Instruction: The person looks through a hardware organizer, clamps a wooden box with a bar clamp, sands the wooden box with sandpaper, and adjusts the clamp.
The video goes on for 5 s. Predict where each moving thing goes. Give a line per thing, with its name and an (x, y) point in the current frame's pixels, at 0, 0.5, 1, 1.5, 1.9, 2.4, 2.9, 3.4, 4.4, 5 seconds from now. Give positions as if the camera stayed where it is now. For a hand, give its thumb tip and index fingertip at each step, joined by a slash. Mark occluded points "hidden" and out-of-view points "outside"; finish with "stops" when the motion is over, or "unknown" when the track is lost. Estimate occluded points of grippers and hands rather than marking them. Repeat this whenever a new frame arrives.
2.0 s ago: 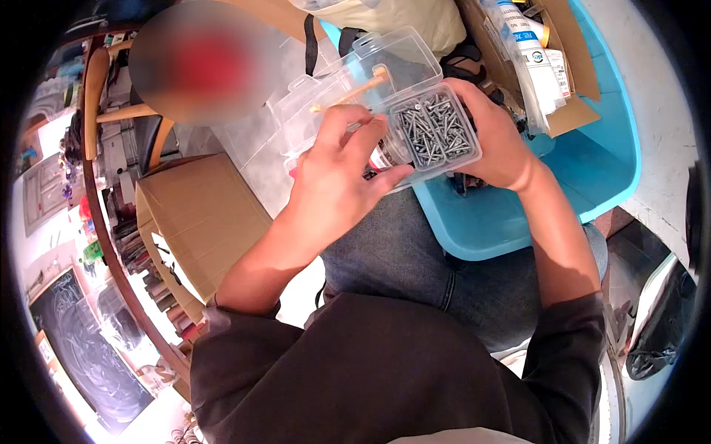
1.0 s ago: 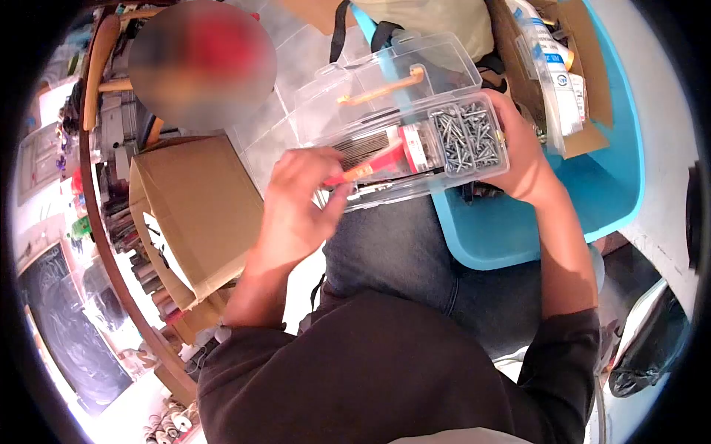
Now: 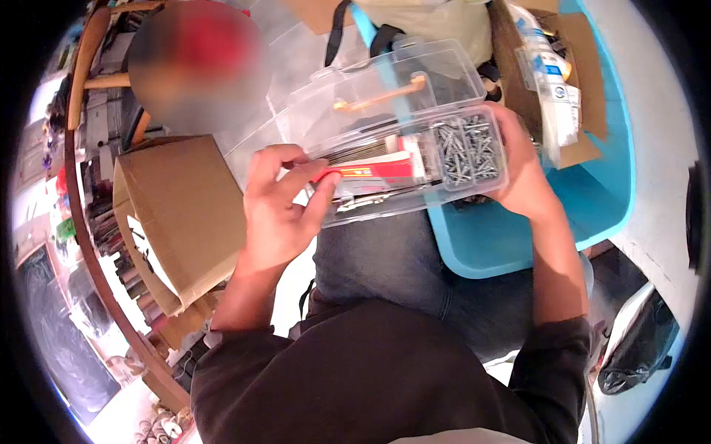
clear plastic hardware organizer with yellow handle: (394, 142) (407, 139) (410, 137) (412, 135) (411, 135) (412, 136) (398, 143) (410, 157) (410, 148) (420, 145)
small red cardboard box of nails: (364, 164) (366, 166) (382, 160) (373, 163) (388, 156) (366, 159) (357, 165) stops
left hand: (332, 179)/(323, 164) (325, 168)/(320, 157) (386, 171)/(381, 170) (378, 181)/(372, 182) (390, 165)/(393, 153) (374, 157)/(369, 132) (282, 118)/(303, 110) (347, 197)/(294, 114) (356, 211)/(316, 145) (371, 208)/(334, 135)
right hand: (463, 176)/(477, 106) (462, 176)/(477, 104) (462, 179)/(479, 105) (460, 177)/(478, 107) (462, 177)/(480, 106) (463, 178)/(481, 106) (461, 190)/(487, 98) (463, 208)/(471, 94) (478, 153)/(466, 120) (462, 157)/(464, 111)

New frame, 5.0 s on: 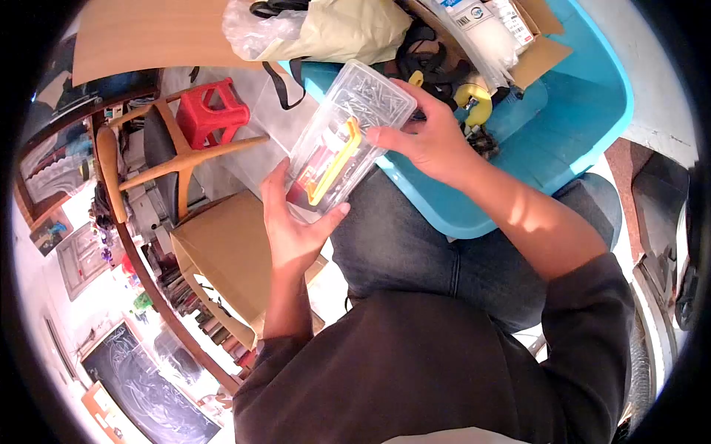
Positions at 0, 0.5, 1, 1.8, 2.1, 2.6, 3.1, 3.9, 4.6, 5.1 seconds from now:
clear plastic hardware organizer with yellow handle: (347, 140) (348, 136) (381, 185) (535, 99) (527, 107) hidden hidden hidden hidden hidden
left hand: (340, 205)/(282, 164) (336, 213)/(285, 142) (374, 215)/(369, 150) (519, 136)/(509, 102) (515, 143)/(509, 97) (317, 392)/(306, 364) (344, 429)/(347, 428) outside (234, 401)/(233, 398) (225, 421)/(221, 418)
right hand: (367, 134)/(380, 90) (366, 133)/(401, 81) (436, 72)/(485, 27) (429, 115)/(436, 87) (444, 115)/(451, 90) (467, 362)/(477, 341) outside/(253, 438) outside/(350, 442) outside (298, 433)/(297, 431)

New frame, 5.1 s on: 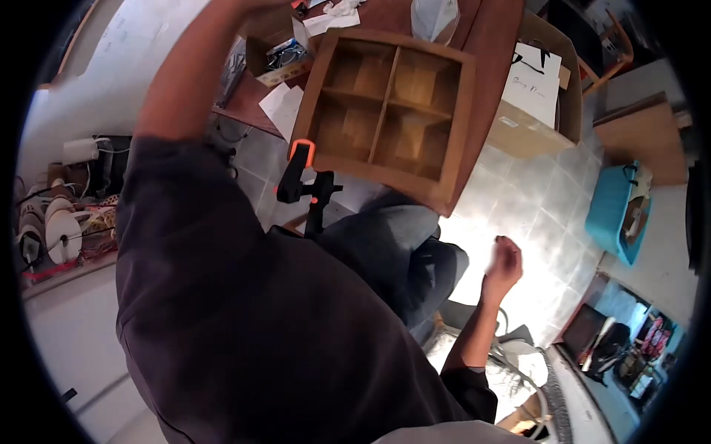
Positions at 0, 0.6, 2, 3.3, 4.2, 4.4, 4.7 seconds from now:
wooden box with four compartments: (384, 109) (390, 113) (394, 317) (381, 344) (379, 358) stops
black and orange bar clamp: (309, 186) (309, 186) (390, 255) (408, 296) (409, 311) (407, 309) (405, 306)
dark reddish-brown sandpaper: hidden (245, 198) (355, 284) hidden (365, 338) stops
left hand: outside (230, 206)/(250, 186) (351, 313)/(372, 296) (333, 336)/(386, 315) (368, 338)/(387, 336) (364, 334)/(388, 334) (361, 332)/(383, 330)
right hand: (501, 244)/(502, 239) (370, 211)/(377, 188) (351, 319)/(355, 323) (367, 379)/(417, 339) (355, 367)/(409, 348) stops

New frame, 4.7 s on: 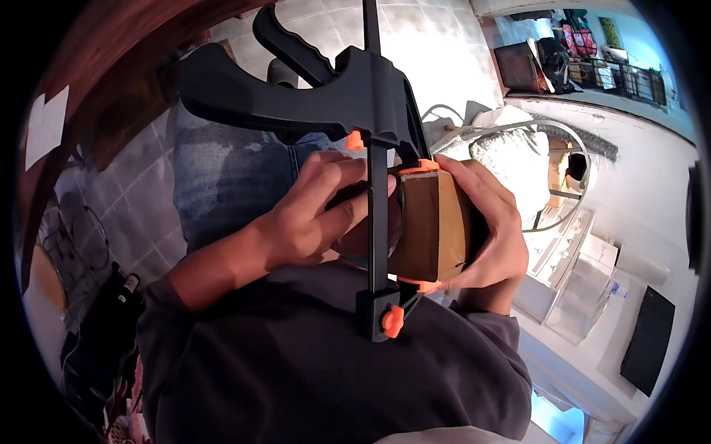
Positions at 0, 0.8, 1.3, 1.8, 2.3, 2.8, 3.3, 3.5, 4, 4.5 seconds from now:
wooden box with four compartments: (425, 225) (431, 227) (424, 234) (417, 237) (416, 237) (418, 236) (425, 239) (425, 237) (425, 237) (418, 238)
black and orange bar clamp: (367, 111) (365, 109) (357, 117) (355, 122) (362, 122) (369, 125) (378, 126) (377, 124) (373, 127) (365, 129)
dark reddish-brown sandpaper: (367, 229) (391, 231) (385, 240) (384, 244) (344, 247) (356, 242) (367, 244) (368, 246) (373, 247) (358, 247)
left hand: (362, 230)/(385, 182) (386, 214)/(405, 179) (382, 245)/(397, 187) (375, 235)/(396, 191) (350, 233)/(363, 201) (349, 231)/(369, 197) (360, 231)/(385, 199) (362, 225)/(387, 199) (376, 225)/(397, 201) (369, 224)/(393, 199)
right hand: (420, 281)/(436, 161) (411, 275)/(432, 156) (407, 283)/(425, 167) (404, 287)/(422, 168) (404, 290)/(428, 167) (407, 285)/(431, 166) (412, 281)/(440, 170) (412, 281)/(438, 168) (412, 281)/(436, 167) (412, 287)/(430, 171)

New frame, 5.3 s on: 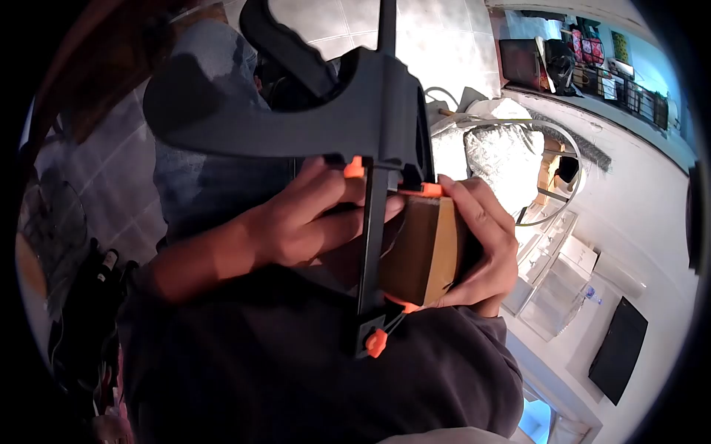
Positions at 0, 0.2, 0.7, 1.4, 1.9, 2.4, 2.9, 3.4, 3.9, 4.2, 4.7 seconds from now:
wooden box with four compartments: (417, 250) (423, 254) (425, 249) (424, 246) (411, 244) (419, 237) (433, 243) (431, 226) (453, 236) (455, 238) (456, 241)
black and orange bar clamp: (372, 120) (380, 121) (377, 118) (379, 113) (378, 116) (401, 117) (411, 117) (432, 106) (433, 128) (438, 132) (432, 134)
dark reddish-brown sandpaper: (353, 255) (389, 249) (394, 248) (392, 244) (346, 245) (335, 227) (348, 247) (335, 247) (378, 256) (373, 262) (384, 270)
left hand: (374, 231)/(395, 204) (404, 232)/(426, 202) (387, 220)/(409, 197) (383, 229)/(408, 201) (358, 235)/(380, 201) (337, 211)/(354, 180) (341, 216)/(424, 204) (325, 220)/(409, 191) (367, 227)/(461, 198) (372, 243)/(454, 201) (396, 255)/(472, 205)
right hand: (408, 297)/(437, 178) (409, 298)/(439, 179) (411, 296)/(439, 174) (410, 290)/(438, 172) (407, 299)/(436, 180) (424, 295)/(455, 171) (433, 284)/(462, 177) (446, 281)/(475, 165) (452, 273)/(478, 172) (449, 269)/(480, 175) (449, 275)/(481, 177)

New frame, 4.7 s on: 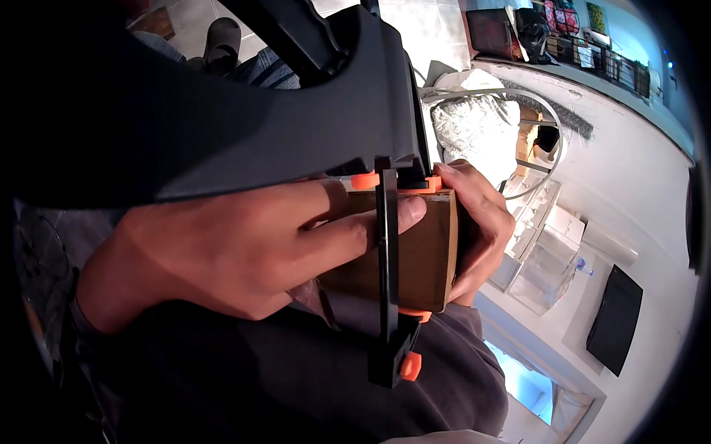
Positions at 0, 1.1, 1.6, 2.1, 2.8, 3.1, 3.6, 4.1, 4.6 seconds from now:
wooden box with four compartments: (404, 253) (388, 240) (338, 241) (329, 239) (415, 30) hidden hidden hidden hidden
black and orange bar clamp: (361, 117) (401, 40) (227, 79) (159, 188) (106, 256) hidden hidden hidden hidden
right hand: (401, 294)/(435, 165) (499, 217)/(441, 119) (391, 135)/(334, 94) (374, 136)/(307, 72) (381, 225)/(424, 156) unknown

